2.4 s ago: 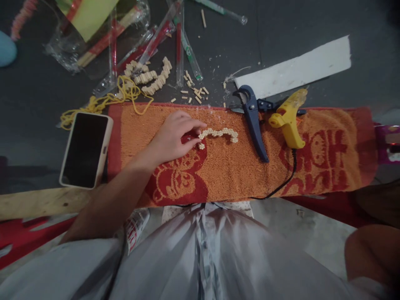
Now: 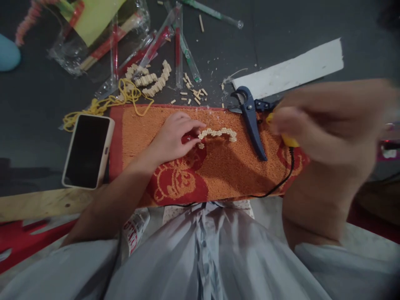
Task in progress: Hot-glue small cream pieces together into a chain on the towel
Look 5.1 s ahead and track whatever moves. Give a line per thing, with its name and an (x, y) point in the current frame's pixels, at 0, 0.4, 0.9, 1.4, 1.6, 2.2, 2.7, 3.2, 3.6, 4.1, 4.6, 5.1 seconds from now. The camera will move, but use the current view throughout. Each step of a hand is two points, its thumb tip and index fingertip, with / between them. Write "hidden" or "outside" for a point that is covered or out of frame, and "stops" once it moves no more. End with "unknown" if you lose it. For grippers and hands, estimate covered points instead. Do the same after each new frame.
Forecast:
small cream stick bundle: hidden hidden hidden (176, 142) (176, 142) (176, 142) (176, 142) (176, 142) (176, 144) (194, 139) (194, 140) (192, 144)
left hand: (198, 137)/(204, 129) (197, 136)/(204, 126) (202, 150)/(192, 149) (201, 150)/(194, 153) (200, 149)/(196, 152) (201, 148)/(195, 152) (197, 145)/(192, 148) (203, 153)/(196, 157) (178, 148)/(172, 148) (194, 141)/(196, 137) (193, 144)/(197, 140) (189, 146)/(193, 143)
right hand: (247, 117)/(253, 138) (215, 116)/(213, 124) (222, 112)/(213, 122) (220, 114)/(213, 124) (219, 115)/(213, 125) (218, 117)/(213, 126) (218, 119)/(213, 130) stops

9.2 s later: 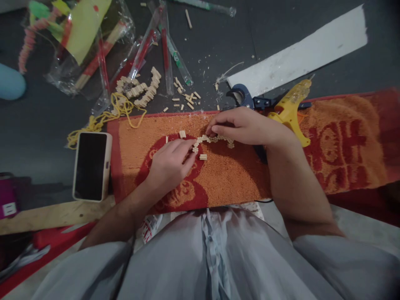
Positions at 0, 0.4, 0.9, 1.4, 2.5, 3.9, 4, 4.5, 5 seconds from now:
right hand: (208, 132)/(209, 138) (208, 132)/(210, 138) (209, 132)/(211, 139) (213, 126)/(208, 137) (240, 144)/(222, 146) (229, 137)/(227, 140) stops

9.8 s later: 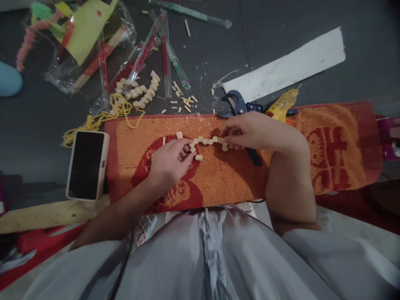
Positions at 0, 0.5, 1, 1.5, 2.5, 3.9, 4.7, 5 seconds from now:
curved chain of cream wooden pieces: (208, 142) (208, 141) (206, 137) (203, 134) stops
right hand: (227, 139)/(223, 143) (224, 138)/(222, 141) (223, 134)/(219, 136) (219, 131)/(215, 132) (219, 132)/(216, 134) (223, 131)/(220, 134) stops

